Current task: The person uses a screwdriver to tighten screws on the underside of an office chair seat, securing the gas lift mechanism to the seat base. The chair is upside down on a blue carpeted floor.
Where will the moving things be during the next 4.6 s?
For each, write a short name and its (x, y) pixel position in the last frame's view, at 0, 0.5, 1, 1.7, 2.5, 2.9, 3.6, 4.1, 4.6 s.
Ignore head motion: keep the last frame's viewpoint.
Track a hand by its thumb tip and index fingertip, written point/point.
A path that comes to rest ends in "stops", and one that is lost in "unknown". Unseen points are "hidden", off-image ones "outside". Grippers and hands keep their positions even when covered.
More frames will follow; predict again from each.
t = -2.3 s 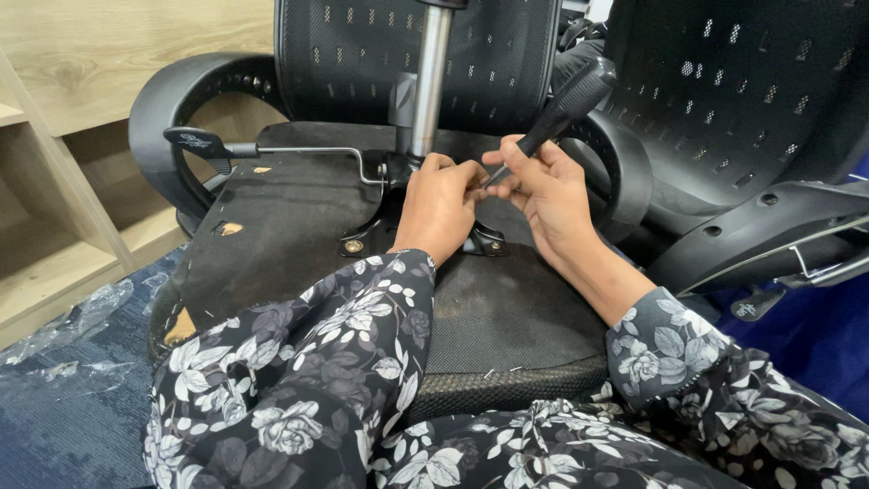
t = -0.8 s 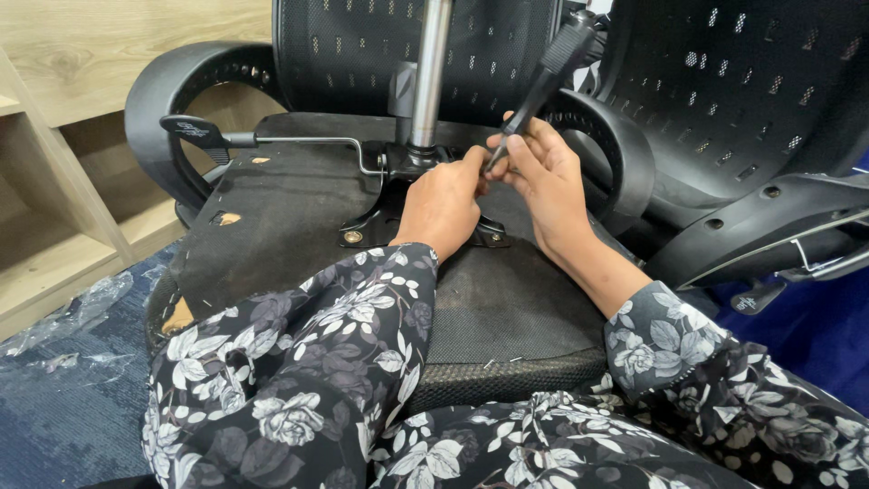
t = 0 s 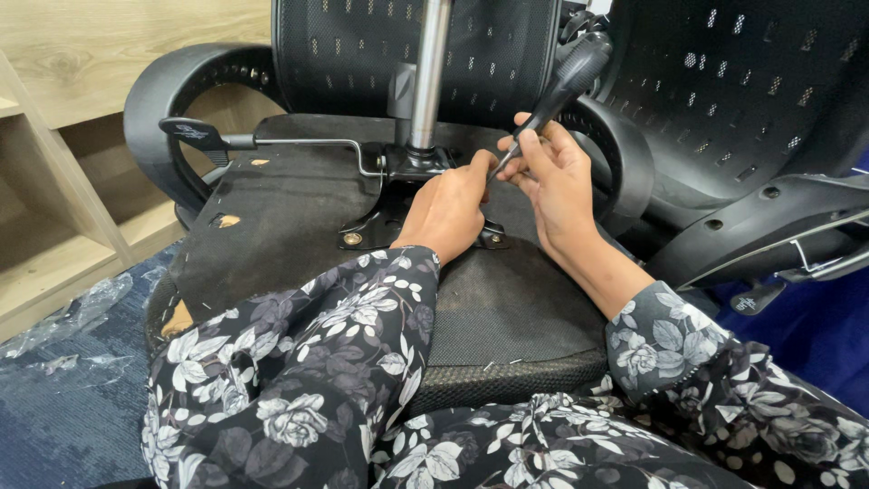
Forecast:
black-handled screwdriver: (546, 109) (551, 119) (568, 141) (537, 100) (542, 113) (537, 110) (551, 139) (548, 126) (543, 116)
left hand: (474, 196)/(487, 169) (486, 189)/(483, 175) (493, 191)/(489, 183) (491, 181)/(487, 179) (487, 190)/(487, 184) (488, 200)/(488, 179) (456, 181)/(485, 165) (476, 184)/(486, 171) (471, 193)/(487, 177)
right hand: (528, 132)/(516, 120) (534, 136)/(526, 124) (514, 137)/(524, 147) (518, 137)/(509, 130) (512, 137)/(504, 126) (539, 125)/(514, 126) (529, 133)/(526, 142) (532, 132)/(535, 143) (546, 125)/(517, 115)

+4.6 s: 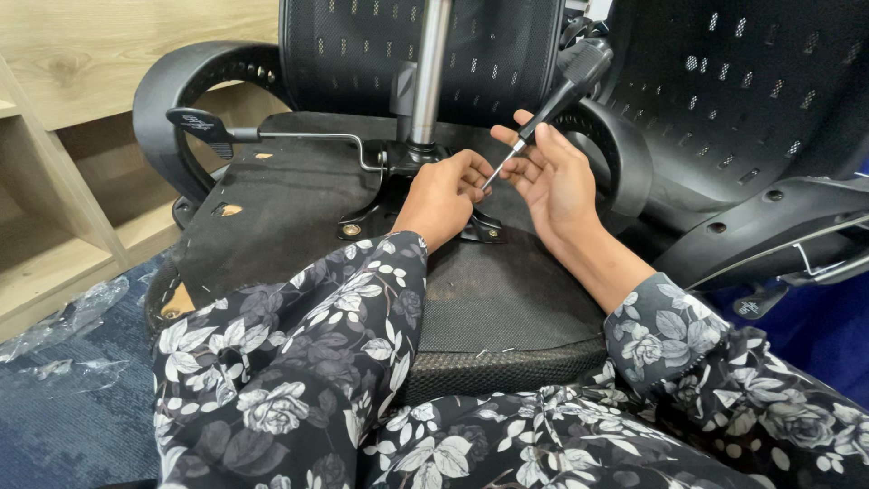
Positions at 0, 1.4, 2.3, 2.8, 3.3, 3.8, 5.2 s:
black-handled screwdriver: (543, 115) (554, 139) (558, 144) (566, 156) (564, 147) (557, 143) (569, 151)
right hand: (546, 124)/(517, 115) (540, 139)/(535, 142) (543, 150)/(525, 139) (537, 145)/(532, 154) (551, 157)/(528, 134) (543, 145)/(527, 146) (525, 151)/(527, 150)

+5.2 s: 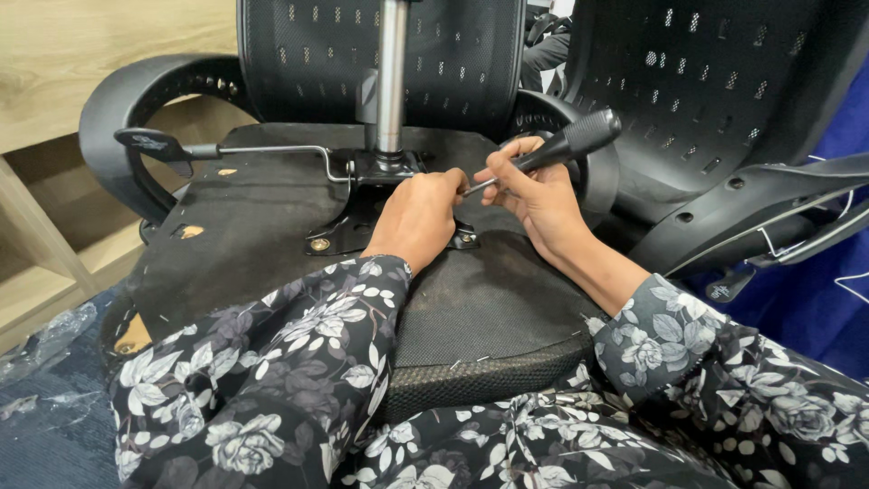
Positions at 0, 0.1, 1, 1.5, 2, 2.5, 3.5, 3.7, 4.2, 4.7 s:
black-handled screwdriver: (540, 155) (533, 151) (527, 144) (534, 153) (533, 145) (532, 147) (536, 149) (540, 159) (536, 151) (527, 148)
left hand: (445, 200)/(458, 190) (444, 201)/(455, 192) (451, 201)/(459, 187) (456, 197)/(461, 189) (448, 201)/(456, 192) (459, 197)/(460, 177) stops
right hand: (498, 157)/(500, 155) (497, 163)/(501, 149) (511, 152)/(497, 143) (503, 156)/(498, 159) (526, 154)/(497, 138) (512, 149)/(509, 157) (510, 153)/(507, 164) (500, 161)/(495, 149) (513, 150)/(497, 155) (516, 153)/(497, 140)

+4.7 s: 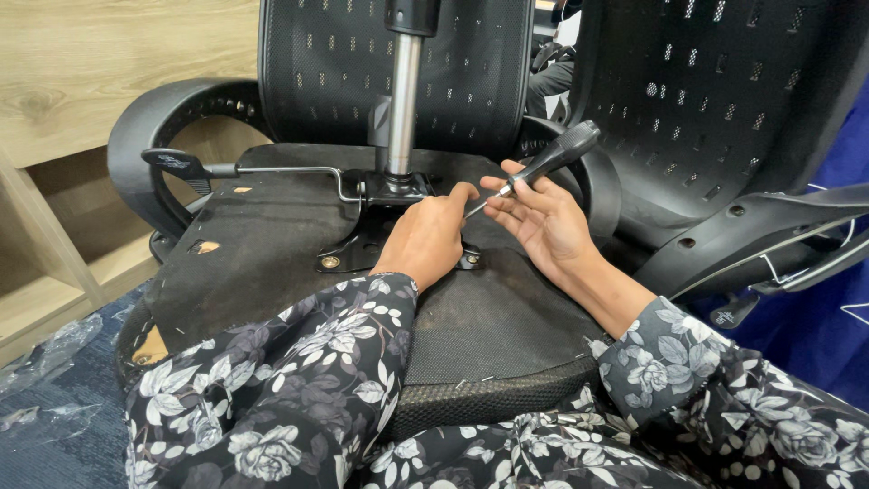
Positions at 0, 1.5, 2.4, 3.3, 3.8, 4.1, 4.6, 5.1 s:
right hand: (521, 176)/(502, 163) (522, 176)/(511, 160) (517, 172)/(516, 179) (514, 181)/(510, 181) (523, 173)/(501, 157) (522, 174)/(506, 179) (526, 171)/(507, 162) (527, 179)/(512, 165)

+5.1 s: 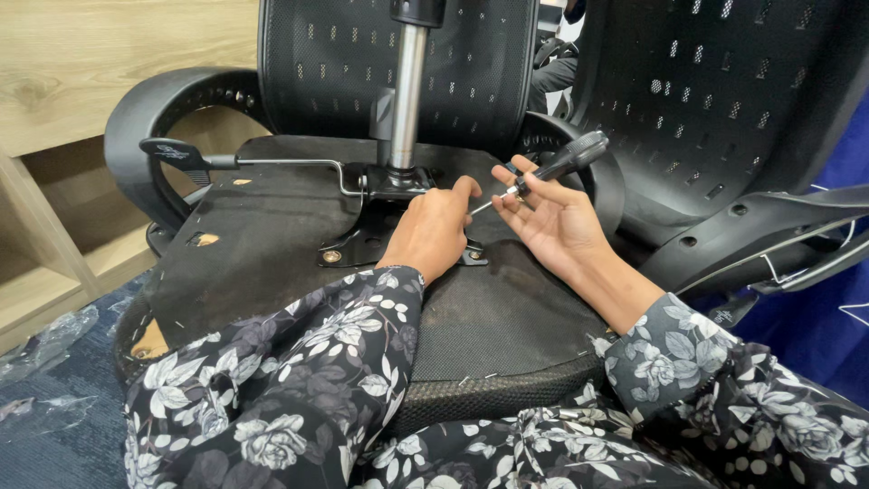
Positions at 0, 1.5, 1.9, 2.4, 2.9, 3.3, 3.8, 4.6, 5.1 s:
left hand: (465, 217)/(471, 193) (462, 222)/(471, 181) (449, 206)/(468, 175) (465, 218)/(468, 191) (467, 218)/(468, 200) (467, 218)/(469, 212) (439, 192)/(461, 184) (421, 187)/(439, 186) (423, 188)/(440, 187)
right hand: (531, 177)/(515, 163) (525, 167)/(519, 177) (528, 178)/(512, 169) (527, 176)/(520, 177) (526, 174)/(516, 181) (533, 176)/(515, 166) (519, 175)/(521, 187) (523, 175)/(512, 183) (528, 176)/(508, 175)

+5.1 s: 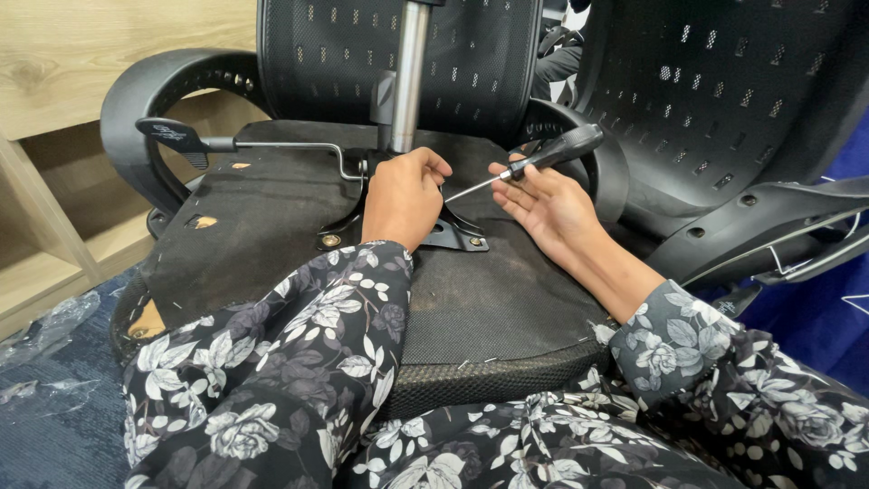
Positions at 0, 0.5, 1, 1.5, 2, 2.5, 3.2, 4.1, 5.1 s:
black-handled screwdriver: (525, 166) (533, 173) (531, 169) (529, 172) (534, 176) stops
right hand: (532, 162)/(512, 161) (532, 152)/(522, 175) (532, 156)/(516, 164) (535, 167)/(518, 159) (543, 155)/(517, 169) (527, 154)/(522, 175) (529, 158)/(517, 170) (533, 171)/(513, 163) (527, 157)/(523, 172)

